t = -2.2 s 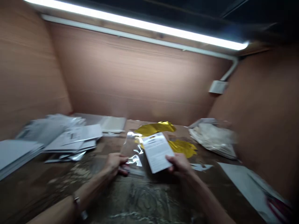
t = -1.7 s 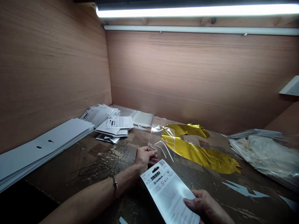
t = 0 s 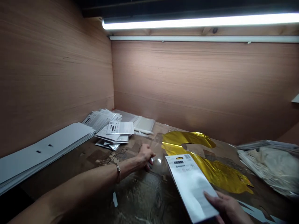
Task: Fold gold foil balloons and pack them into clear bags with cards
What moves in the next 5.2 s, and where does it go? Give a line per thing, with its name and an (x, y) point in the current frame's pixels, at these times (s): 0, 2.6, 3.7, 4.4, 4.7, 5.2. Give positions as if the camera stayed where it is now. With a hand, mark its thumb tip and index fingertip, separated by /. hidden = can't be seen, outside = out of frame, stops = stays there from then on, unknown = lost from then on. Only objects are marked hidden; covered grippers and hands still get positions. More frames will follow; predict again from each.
folded white printed card: (191, 187) (157, 201) (160, 182) (159, 178) (158, 165) (157, 171)
clear plastic bag: (160, 152) (156, 197) (160, 182) (159, 178) (158, 166) (157, 175)
left hand: (155, 154)/(154, 152) (146, 174)/(148, 178) (150, 184)/(155, 181) (148, 178)/(153, 176) (154, 163)/(155, 164) (156, 165)/(156, 155)

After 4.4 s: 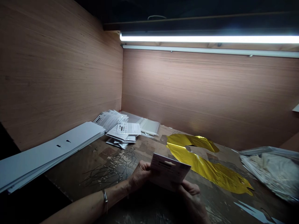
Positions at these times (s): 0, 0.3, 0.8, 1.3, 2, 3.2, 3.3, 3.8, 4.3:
folded white printed card: (168, 174) (167, 163) (165, 169) (163, 171) (162, 177) (162, 198) (162, 199) (163, 199) (172, 184)
clear plastic bag: (168, 174) (167, 164) (165, 172) (163, 174) (162, 182) (162, 202) (162, 203) (163, 204) (172, 189)
left hand: (160, 173)/(163, 172) (164, 161)/(164, 162) (164, 163)/(164, 154) (169, 177)/(168, 165) (176, 186)/(173, 170) (180, 217)/(178, 194) (179, 217)/(179, 193) (179, 217)/(179, 193) (186, 190)/(181, 186)
right hand: (175, 183)/(170, 179) (176, 170)/(173, 171) (171, 169)/(172, 173) (176, 197)/(176, 201) (178, 209)/(177, 213) outside outside outside outside

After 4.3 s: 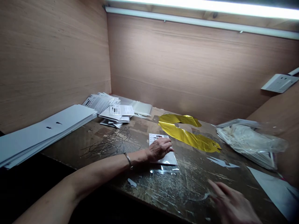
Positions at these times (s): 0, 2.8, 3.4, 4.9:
folded white printed card: (162, 149) (166, 136) (164, 137) (162, 143)
clear plastic bag: (163, 152) (166, 137) (164, 138) (163, 145)
left hand: (173, 151)/(170, 150) (167, 145)/(165, 147) (168, 143)/(166, 146) (168, 154)/(166, 151)

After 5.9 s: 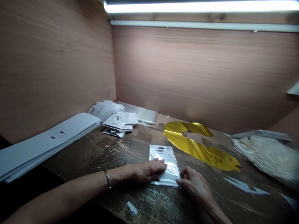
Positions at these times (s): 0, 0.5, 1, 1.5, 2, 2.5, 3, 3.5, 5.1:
folded white printed card: (164, 165) (162, 165) (137, 135) (123, 118) stops
clear plastic bag: (164, 165) (162, 165) (137, 135) (123, 118) stops
gold foil balloon: (194, 147) (194, 147) (192, 146) (189, 149) (174, 168) (172, 166) (181, 169) (182, 175) (173, 170)
left hand: (161, 180)/(170, 173) (155, 174)/(161, 165) unknown

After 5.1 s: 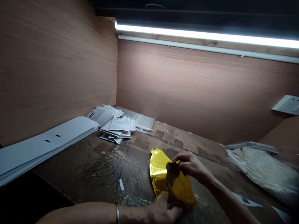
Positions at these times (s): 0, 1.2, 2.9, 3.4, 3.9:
gold foil balloon: (169, 179) (163, 158) (162, 170) (162, 172) (161, 169)
left hand: (187, 211)/(193, 203) (151, 160)/(156, 160) (162, 183)/(166, 181) (159, 186)/(164, 186) (154, 172)/(154, 176)
right hand: (180, 167)/(173, 165) (180, 173)/(177, 176) (175, 168)/(175, 172) (170, 186)/(161, 183) (167, 173)/(167, 176)

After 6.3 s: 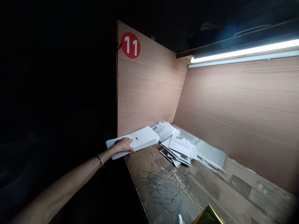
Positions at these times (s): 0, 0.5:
long unfolded white card: (134, 139) (149, 136)
left hand: (134, 151)/(132, 145) (143, 147)/(145, 145)

